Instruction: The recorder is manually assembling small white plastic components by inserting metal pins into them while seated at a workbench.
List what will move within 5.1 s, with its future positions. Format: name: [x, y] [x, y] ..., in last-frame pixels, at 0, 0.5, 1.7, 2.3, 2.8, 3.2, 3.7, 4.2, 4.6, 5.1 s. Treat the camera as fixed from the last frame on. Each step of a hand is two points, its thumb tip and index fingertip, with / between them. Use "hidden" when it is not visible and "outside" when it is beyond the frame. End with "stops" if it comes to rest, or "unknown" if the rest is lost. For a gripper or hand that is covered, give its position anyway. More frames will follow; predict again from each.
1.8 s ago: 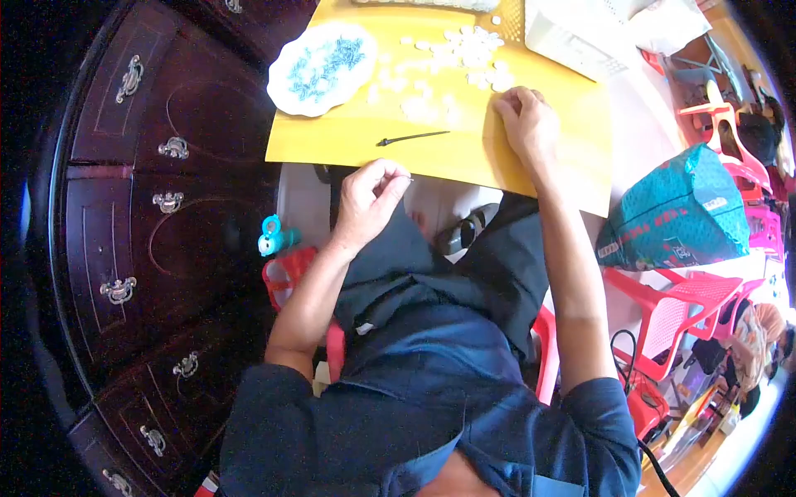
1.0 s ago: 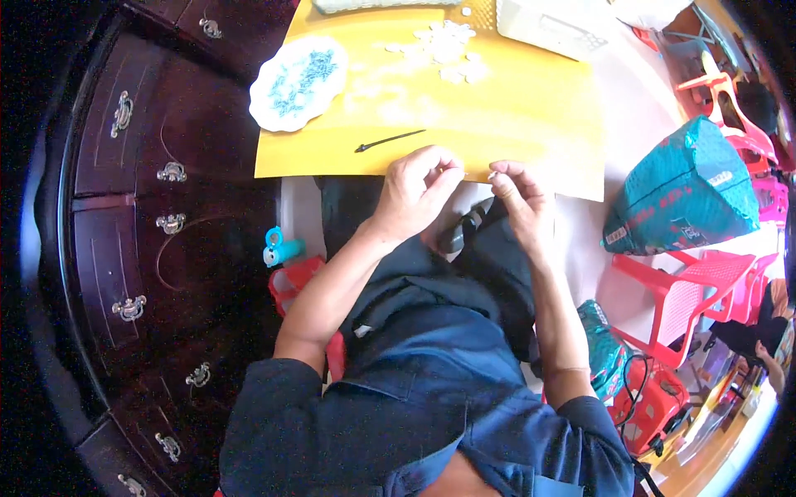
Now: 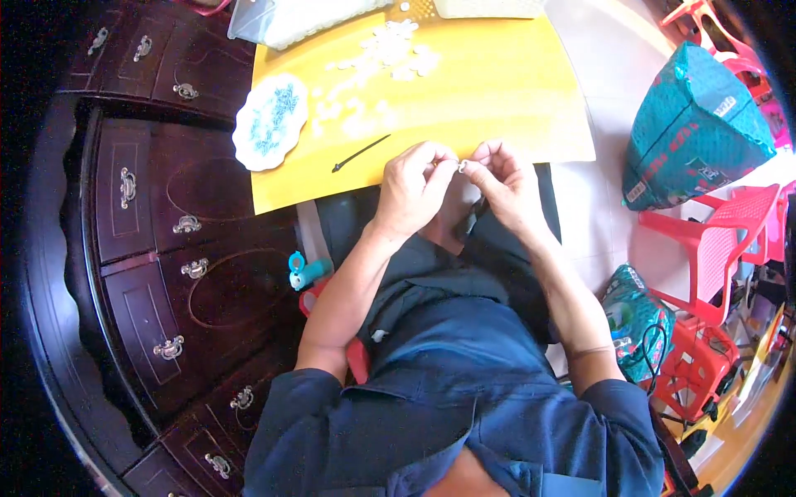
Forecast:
small white plastic piece: [463, 165] [463, 165] [483, 145] [481, 145] [479, 146] [479, 146] [467, 158] stops
small white plastic piece: hidden hidden [435, 99] [441, 124] [446, 149] [455, 152] [451, 150] [451, 153] [458, 157] [462, 161]
left hand: [449, 162]/[447, 162] [452, 163]/[450, 163] [440, 108]/[432, 90] [432, 121]/[435, 109] [443, 146]/[452, 138] [458, 161]/[460, 142] [449, 158]/[453, 142] [447, 162]/[457, 144] [455, 164]/[462, 148] [461, 166]/[469, 150]
right hand: [466, 167]/[471, 162] [465, 166]/[474, 163] [485, 147]/[492, 140] [486, 145]/[491, 139] [485, 147]/[490, 141] [485, 147]/[491, 139] [470, 157]/[474, 147] [469, 159]/[473, 151] [468, 161]/[472, 153] [468, 161]/[465, 157]

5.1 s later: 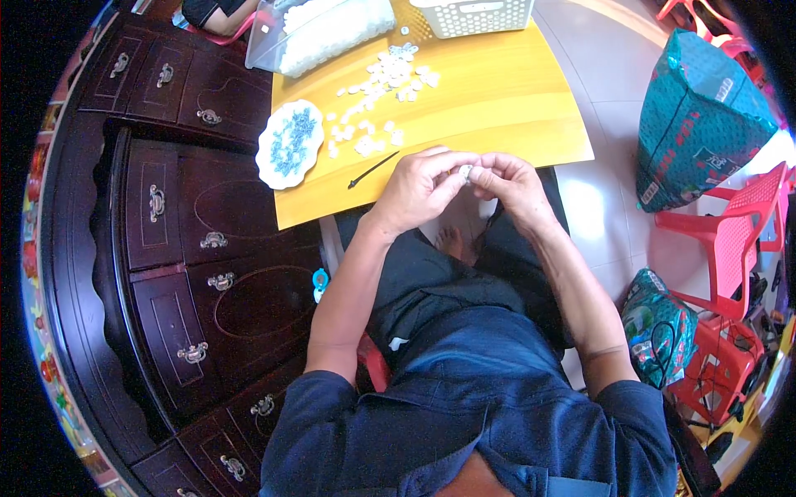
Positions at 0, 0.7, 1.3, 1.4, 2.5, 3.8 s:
left hand: [465, 176]/[472, 160] [475, 180]/[470, 155] [475, 172]/[474, 157] [475, 172]/[474, 157] [478, 164]/[479, 152] [357, 142]/[359, 135]
right hand: [473, 171]/[470, 168] [484, 160]/[473, 166] [480, 162]/[469, 170] [480, 162]/[469, 170] [486, 157]/[474, 163] [443, 183]/[434, 187]

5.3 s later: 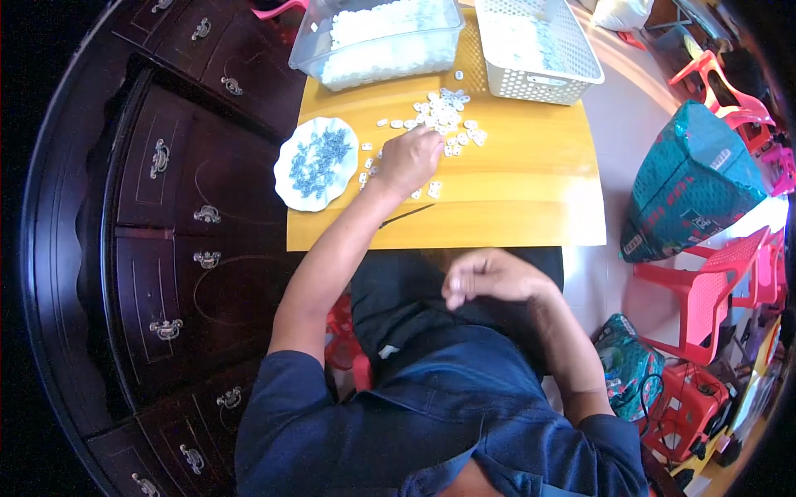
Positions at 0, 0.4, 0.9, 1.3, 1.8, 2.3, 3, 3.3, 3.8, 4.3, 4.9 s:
small white plastic piece: hidden hidden hidden hidden hidden hidden hidden hidden [469, 143] [503, 156] [516, 189]
small metal pin: hidden hidden hidden hidden hidden [426, 205] [426, 192] [430, 195] [429, 200] [434, 194] [486, 193]
left hand: [438, 146]/[439, 146] [430, 141]/[429, 141] [447, 173]/[447, 170] [444, 174]/[440, 174] [416, 170]/[422, 179] [415, 197]/[420, 204] [414, 183]/[422, 196] [420, 186]/[427, 198] [420, 192]/[429, 201] [427, 190]/[433, 199] [481, 192]/[479, 197]
right hand: [451, 278]/[449, 292] [458, 172]/[455, 178] [461, 170]/[455, 182] [456, 176]/[453, 182] [462, 146]/[465, 145] [477, 132]/[477, 128] [478, 132]/[481, 131] [479, 129]/[482, 127] [468, 131]/[471, 127] [507, 149]/[509, 147] [518, 191]/[514, 184]

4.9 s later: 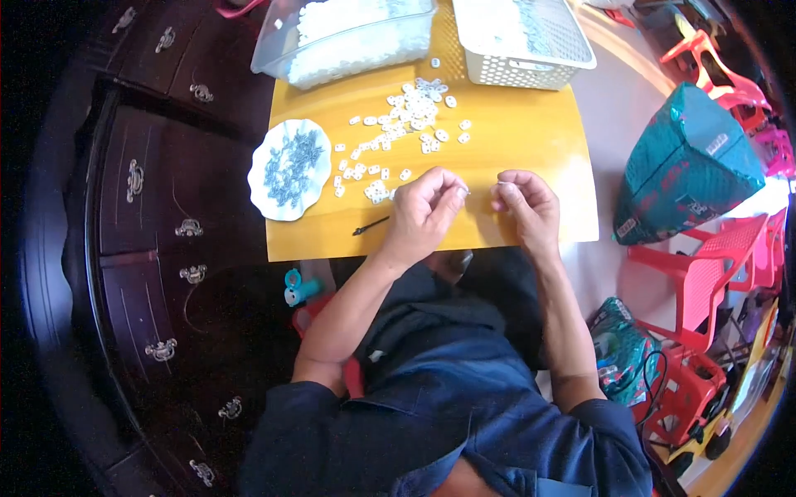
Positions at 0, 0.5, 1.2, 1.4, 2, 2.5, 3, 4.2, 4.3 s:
small white plastic piece: [501, 184] [492, 188] [489, 187] [488, 189] [494, 183] [512, 176] [517, 176] [502, 186] [503, 188]
small white plastic piece: hidden hidden hidden hidden hidden hidden [470, 137] [475, 188] [477, 189]
small metal pin: [468, 191] [490, 182] [487, 185] [487, 188] hidden hidden hidden hidden hidden
left hand: [462, 191]/[461, 196] [482, 180]/[480, 183] [483, 183]/[480, 186] [482, 185]/[479, 187] [451, 144]/[453, 142] [445, 105]/[448, 100] [465, 142]/[469, 130] [477, 194]/[479, 179] [478, 195]/[479, 180]
right hand: [503, 186]/[499, 178] [499, 186]/[489, 182] [494, 189]/[486, 180] [492, 190]/[485, 183] [499, 182]/[492, 175] [518, 178]/[509, 169] [521, 179]/[514, 171] [508, 186]/[502, 182] [509, 186]/[503, 184]

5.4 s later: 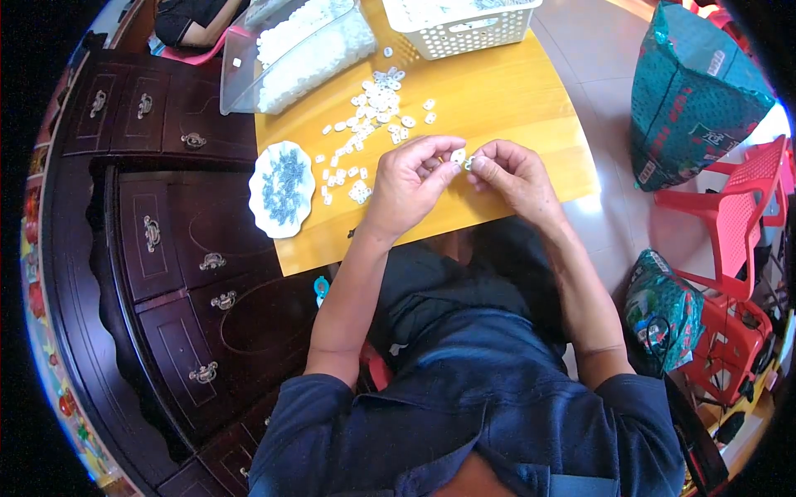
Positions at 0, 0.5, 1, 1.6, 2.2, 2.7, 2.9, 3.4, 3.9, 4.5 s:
small white plastic piece: [458, 157] [464, 162] [465, 160] [474, 159] [475, 159] [475, 158] [473, 158] [468, 155] hidden hidden
left hand: [453, 166]/[458, 146] [461, 169]/[468, 153] [469, 172]/[473, 149] [479, 166]/[477, 144] [480, 167]/[480, 145] [479, 165]/[479, 145] [474, 166]/[478, 146] [476, 163]/[473, 148] [400, 45]/[400, 20] [399, 122]/[400, 117]
right hand: [476, 159]/[471, 164] [474, 162]/[469, 168] [477, 157]/[470, 162] [486, 146]/[474, 159] [487, 148]/[476, 162] [486, 150]/[475, 161] [486, 150]/[474, 161] [481, 150]/[472, 165] [484, 149]/[474, 160] [480, 154]/[470, 163]

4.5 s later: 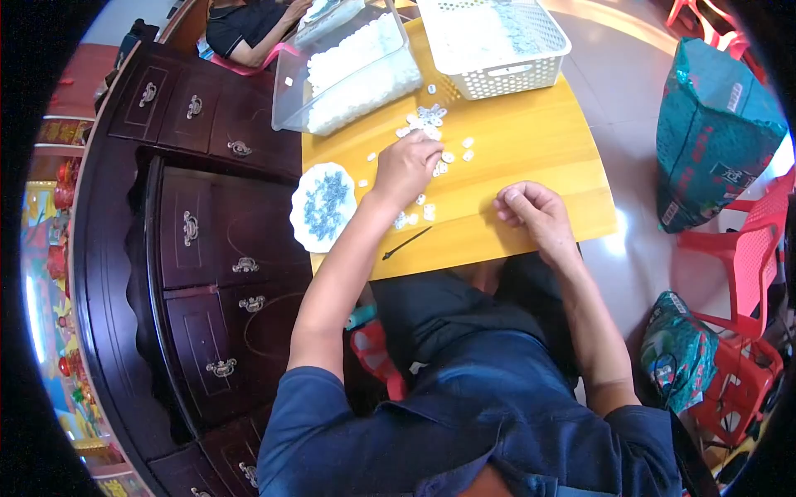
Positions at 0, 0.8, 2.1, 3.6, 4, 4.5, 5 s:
left hand: [438, 156]/[440, 151] [431, 152]/[430, 150] [445, 147]/[439, 148] [419, 182]/[416, 181] [424, 165]/[423, 170] [425, 162]/[421, 161] [446, 198]/[441, 194]
right hand: [509, 191]/[500, 199] [509, 193]/[501, 201] [511, 194]/[503, 201] [474, 183]/[472, 183] [454, 171]/[452, 164] [456, 174]/[457, 172] [471, 172]/[473, 177]

